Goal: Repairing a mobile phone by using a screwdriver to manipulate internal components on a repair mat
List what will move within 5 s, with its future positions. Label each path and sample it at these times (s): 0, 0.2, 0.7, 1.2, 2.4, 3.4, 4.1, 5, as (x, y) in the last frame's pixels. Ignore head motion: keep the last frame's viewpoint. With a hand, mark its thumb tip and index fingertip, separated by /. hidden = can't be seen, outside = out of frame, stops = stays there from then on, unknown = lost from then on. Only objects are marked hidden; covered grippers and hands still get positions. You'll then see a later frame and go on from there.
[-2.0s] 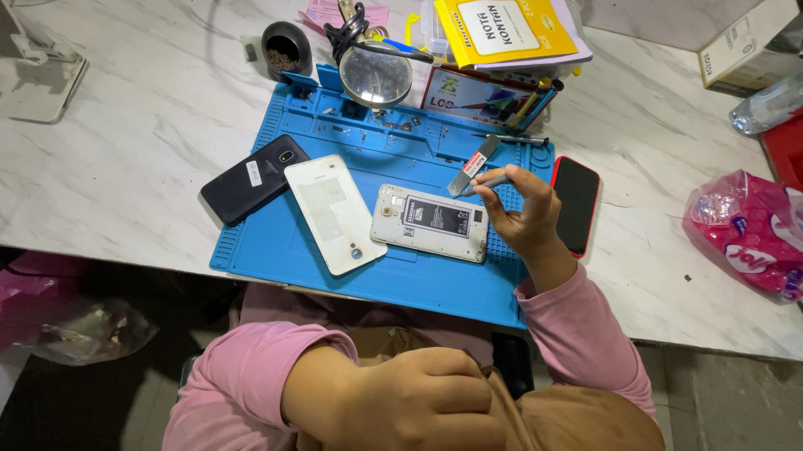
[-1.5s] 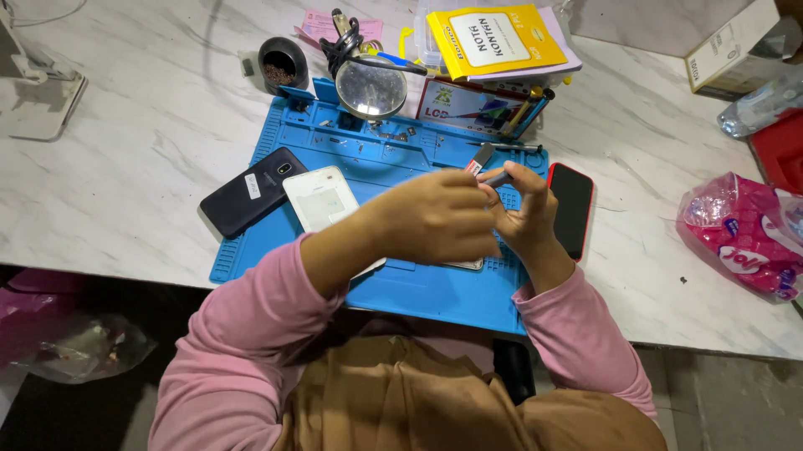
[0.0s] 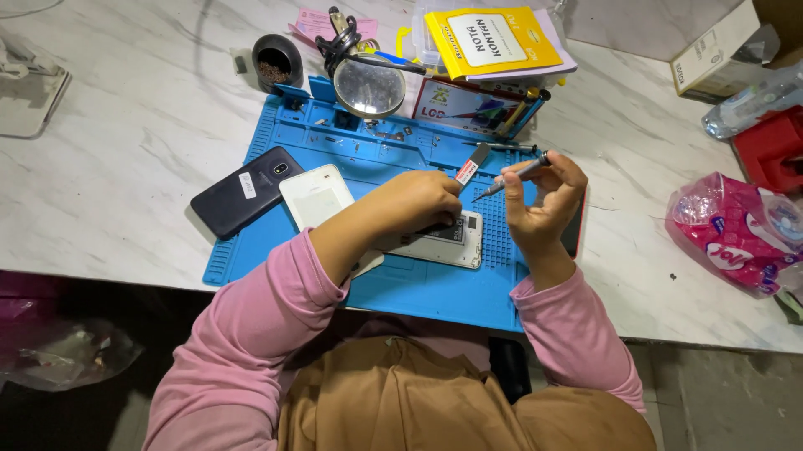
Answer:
grey precision screwdriver: (516, 174) (515, 177) (511, 178) (507, 179) (492, 183) (507, 176) (483, 191) (477, 193)
left hand: (448, 222)/(447, 217) (454, 227)/(452, 225) (455, 224)/(456, 222) (454, 221)/(453, 222) (444, 223)/(440, 219) (434, 177)/(451, 175) (438, 201)/(442, 198) (449, 228)/(450, 215)
right hand: (507, 175)/(547, 154) (510, 174)/(549, 155) (506, 176)/(545, 155) (503, 176)/(541, 155) (489, 178)/(518, 166) (498, 178)/(531, 158) (473, 191)/(499, 168) (468, 195)/(489, 174)

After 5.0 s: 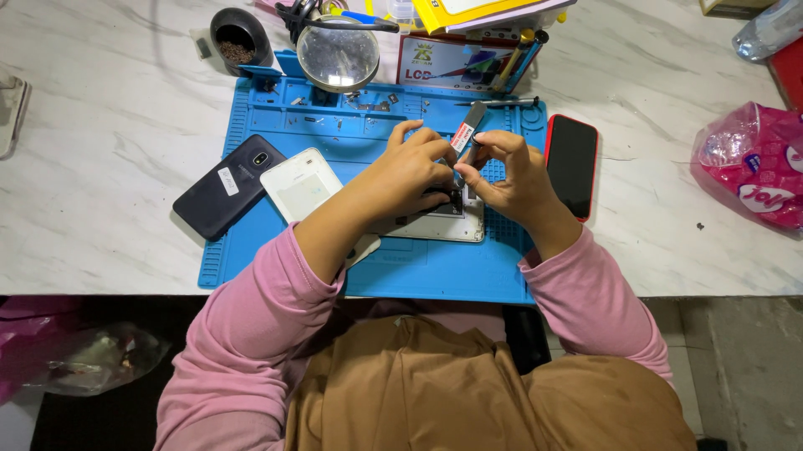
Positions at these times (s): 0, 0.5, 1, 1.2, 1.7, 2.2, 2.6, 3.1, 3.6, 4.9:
grey precision screwdriver: (468, 160) (475, 160) (496, 148) (503, 146) (503, 148) (500, 146) stops
left hand: (445, 200)/(443, 187) (447, 200)/(447, 191) (458, 188)/(453, 189) (447, 195)/(454, 185) (452, 198)/(457, 195) (442, 187)/(445, 189) (445, 196)/(442, 190) (445, 199)/(444, 196) (438, 162)/(436, 164) (453, 182)/(458, 176)
right hand: (458, 164)/(479, 138) (464, 164)/(491, 137) (486, 150)/(525, 124) (489, 143)/(533, 118) stops

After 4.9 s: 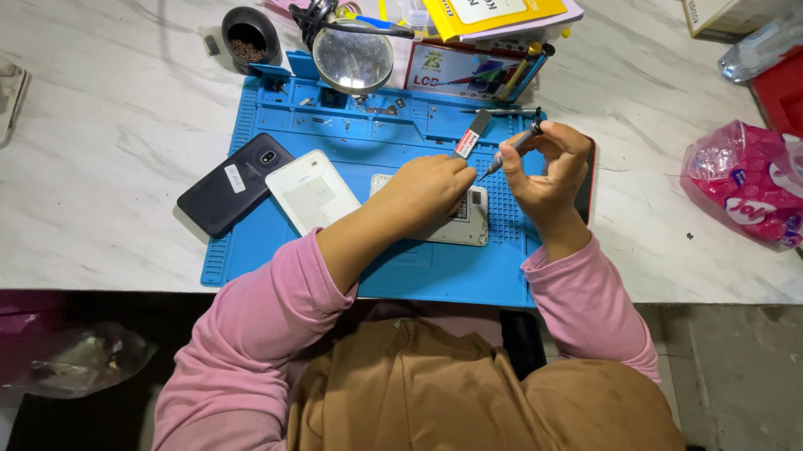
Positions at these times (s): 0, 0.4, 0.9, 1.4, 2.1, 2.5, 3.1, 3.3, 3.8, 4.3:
grey precision screwdriver: (513, 148) (502, 137) (477, 141) (487, 136) (489, 138) (489, 137) (484, 142) (481, 144) (495, 136) (507, 142)
left hand: (461, 187)/(466, 181) (454, 160)/(457, 159) (444, 150)/(460, 144) (437, 139)/(453, 130) (445, 148)/(453, 140) (440, 144)/(452, 142) (439, 140)/(452, 135) (443, 148)/(453, 140) (447, 158)/(455, 144) (459, 162)/(467, 149)
right hand: (501, 147)/(541, 122) (492, 138)/(524, 113) (466, 161)/(498, 104) (473, 157)/(505, 94) (478, 163)/(501, 97) (481, 161)/(502, 96) (479, 169)/(500, 100) (472, 171)/(497, 103) (476, 156)/(525, 99) (478, 162)/(550, 121)

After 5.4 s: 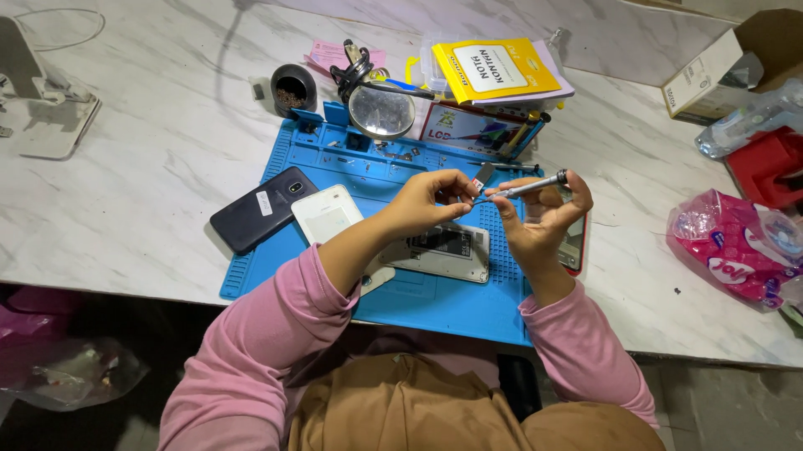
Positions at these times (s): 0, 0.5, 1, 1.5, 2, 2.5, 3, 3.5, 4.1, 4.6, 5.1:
grey precision screwdriver: (524, 188) (508, 193) (532, 181) (531, 172) (522, 171) (521, 170) (520, 170) (519, 171) (513, 184) (504, 187) (492, 191)
white phone with exposed battery: (434, 249) (434, 249) (441, 250) (444, 249) (451, 248) (448, 252) stops
left hand: (470, 210)/(477, 197) (474, 217)/(478, 202) (443, 306)/(465, 233) (435, 281)/(471, 224) (462, 267)/(474, 217) (462, 241)/(451, 220) (458, 242)/(453, 221) (457, 240)/(453, 221) (454, 239)/(455, 220) stops
right hand: (495, 201)/(569, 171) (483, 208)/(548, 173) (512, 187)/(559, 161) (513, 181)/(551, 148) (505, 182)/(539, 149) (505, 183)/(538, 149) (503, 184)/(534, 150) (503, 184)/(533, 150) (507, 200)/(499, 202) (496, 208)/(499, 206) (490, 210)/(493, 207)

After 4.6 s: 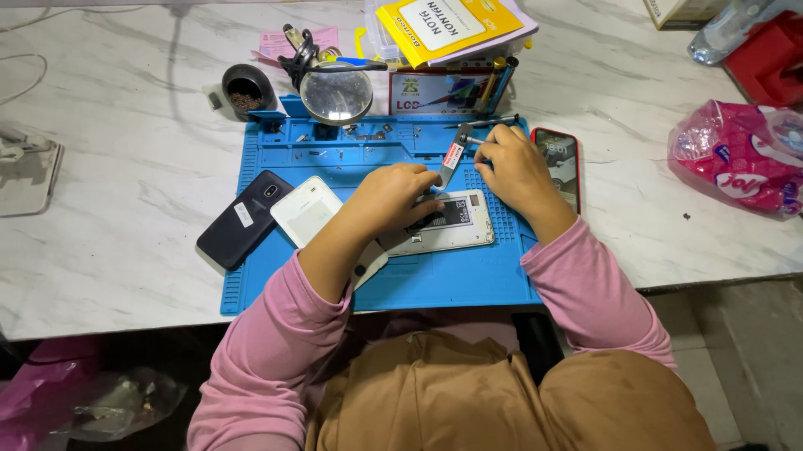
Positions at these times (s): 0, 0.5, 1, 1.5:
grey precision screwdriver: (484, 143) (473, 149) (473, 155) (486, 142)

